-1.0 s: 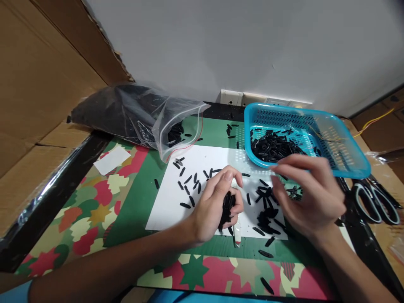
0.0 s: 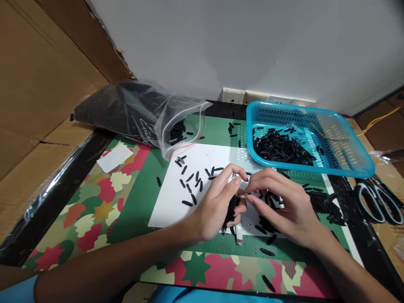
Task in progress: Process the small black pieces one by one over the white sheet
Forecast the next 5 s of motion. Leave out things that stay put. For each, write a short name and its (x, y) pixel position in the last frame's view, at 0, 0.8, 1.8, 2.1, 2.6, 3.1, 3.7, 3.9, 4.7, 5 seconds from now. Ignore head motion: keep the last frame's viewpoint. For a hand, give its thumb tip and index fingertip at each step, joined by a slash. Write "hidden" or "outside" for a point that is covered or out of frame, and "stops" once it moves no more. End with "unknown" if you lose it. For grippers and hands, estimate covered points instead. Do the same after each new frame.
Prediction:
small black piece: (246, 194) (252, 186) (248, 187) (251, 188) (253, 185) (250, 184) (283, 166) hidden hidden hidden
left hand: (244, 174)/(245, 182) (250, 177)/(247, 198) (251, 183)/(244, 199) (250, 183)/(242, 197) (249, 180)/(242, 197) (248, 178)/(240, 200) (238, 171)/(245, 189) (230, 168)/(244, 173) (242, 177)/(257, 173) (243, 177)/(258, 174)
right hand: (250, 198)/(247, 199) (259, 184)/(259, 187) (250, 188)/(255, 202) (262, 178)/(259, 189) (260, 179)/(262, 195) (259, 178)/(256, 192) (282, 169)/(279, 170) (294, 159)/(297, 147) (240, 194)/(235, 194) (243, 193)/(242, 196)

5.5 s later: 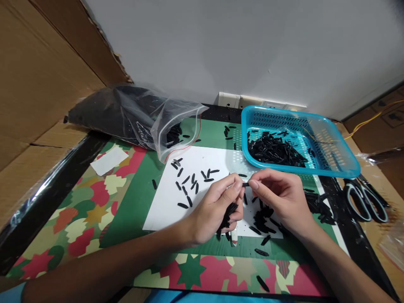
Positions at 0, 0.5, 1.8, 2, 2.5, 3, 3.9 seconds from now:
left hand: (244, 180)/(240, 198) (242, 178)/(239, 197) (238, 174)/(243, 189) (238, 175)/(243, 185) (239, 176)/(246, 185) (238, 176)/(245, 187) (238, 174)/(244, 189)
right hand: (247, 183)/(250, 190) (248, 184)/(247, 184) (268, 181)/(263, 180) (239, 205)/(235, 206) (239, 206)/(243, 210) (239, 213)/(238, 216) (250, 195)/(249, 199)

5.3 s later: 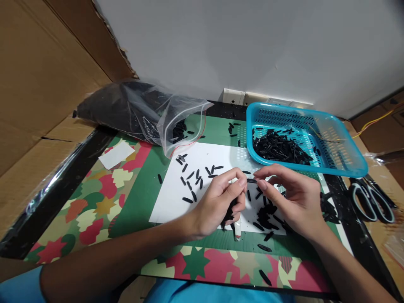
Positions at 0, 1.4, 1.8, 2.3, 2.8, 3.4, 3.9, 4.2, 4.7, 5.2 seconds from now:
handful of small black pieces: (230, 210) (230, 209) (232, 209) (232, 209) (231, 205) (232, 203) (231, 201) (231, 201) (234, 207) (236, 208)
small black piece: (251, 181) (251, 185) (252, 183) (253, 184) (255, 187) (257, 190) (254, 191) (254, 190) (256, 184) (260, 197)
left hand: (249, 177)/(243, 192) (257, 185)/(247, 196) (256, 183)/(248, 192) (257, 186)/(248, 193) (264, 196)/(250, 199) (261, 198)/(255, 203) (259, 197)/(251, 205) (258, 195)/(250, 204) (261, 189)/(253, 199) (259, 197)/(248, 211)
right hand: (258, 183)/(255, 180) (258, 183)/(256, 189) (259, 184)/(258, 189) (257, 185)/(258, 192) (258, 188)/(259, 201) (258, 193)/(260, 205) (254, 199)/(261, 208) (254, 199)/(258, 207) (257, 189)/(257, 197) (255, 187)/(255, 196)

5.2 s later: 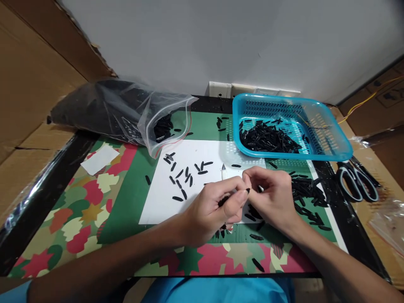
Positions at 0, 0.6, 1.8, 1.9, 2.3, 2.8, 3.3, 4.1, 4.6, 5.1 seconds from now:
small black piece: (247, 191) (232, 177) (239, 179) (239, 180) (240, 179) (238, 179) stops
left hand: (245, 191)/(236, 206) (232, 171)/(227, 191) (241, 177)/(231, 195) (240, 179)/(232, 195) (240, 178)/(231, 195) (238, 176)/(227, 193) (234, 169)/(229, 188) (233, 165)/(227, 187) (235, 171)/(228, 188) (238, 174)/(229, 190)
right hand: (243, 181)/(243, 190) (245, 177)/(251, 188) (241, 179)/(243, 187) (242, 180)/(242, 186) (246, 175)/(245, 189) (244, 171)/(249, 190) (239, 176)/(234, 176) (236, 181)/(234, 181) (240, 182)/(236, 180) (238, 179)/(241, 175)

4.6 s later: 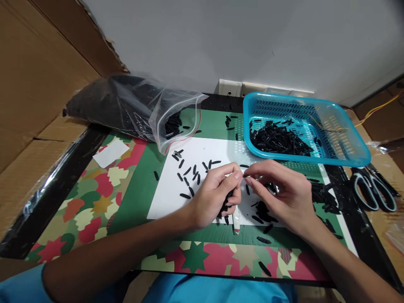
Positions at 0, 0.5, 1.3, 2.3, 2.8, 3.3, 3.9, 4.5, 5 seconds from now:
handful of small black pieces: (225, 202) (226, 205) (227, 206) (228, 211) (228, 210) (226, 208) (226, 207) (224, 201) (228, 206)
small black piece: (244, 178) (246, 177) (247, 181) (247, 182) (249, 181) (248, 177) (248, 177) (301, 150) hidden
left hand: (246, 170)/(237, 188) (249, 174)/(238, 189) (248, 180)/(240, 194) (248, 179)/(240, 194) (246, 179)/(243, 194) (239, 175)/(237, 188) (241, 176)/(239, 187) (236, 162)/(238, 182) (242, 171)/(242, 176)
right hand: (250, 182)/(246, 179) (248, 179)/(251, 174) (247, 184)/(249, 185) (250, 185)/(251, 189) (249, 186)/(252, 186) (256, 177)/(259, 182) (254, 182)/(254, 178) (295, 158)/(302, 146) (240, 195)/(236, 196)

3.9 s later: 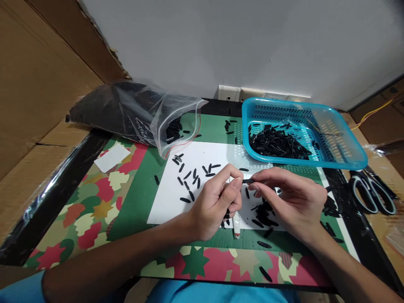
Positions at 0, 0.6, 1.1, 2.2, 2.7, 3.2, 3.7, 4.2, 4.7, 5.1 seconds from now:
small black piece: (248, 181) (299, 154) hidden hidden hidden hidden hidden hidden hidden hidden
left hand: (241, 180)/(239, 191) (235, 166)/(238, 185) (241, 175)/(242, 180) (244, 175)/(237, 195) (242, 172)/(235, 193) (241, 173)/(236, 192) (237, 170)/(236, 190) (237, 167)/(243, 181) (239, 169)/(241, 181) (239, 168)/(239, 186)
right hand: (254, 185)/(254, 182) (294, 161)/(299, 150) (240, 199)/(236, 200) (250, 187)/(246, 185) (252, 186)/(248, 186) (252, 187)/(249, 188) (291, 153)/(294, 144) (238, 195)/(228, 191) (239, 196)/(234, 197) (253, 185)/(246, 191)

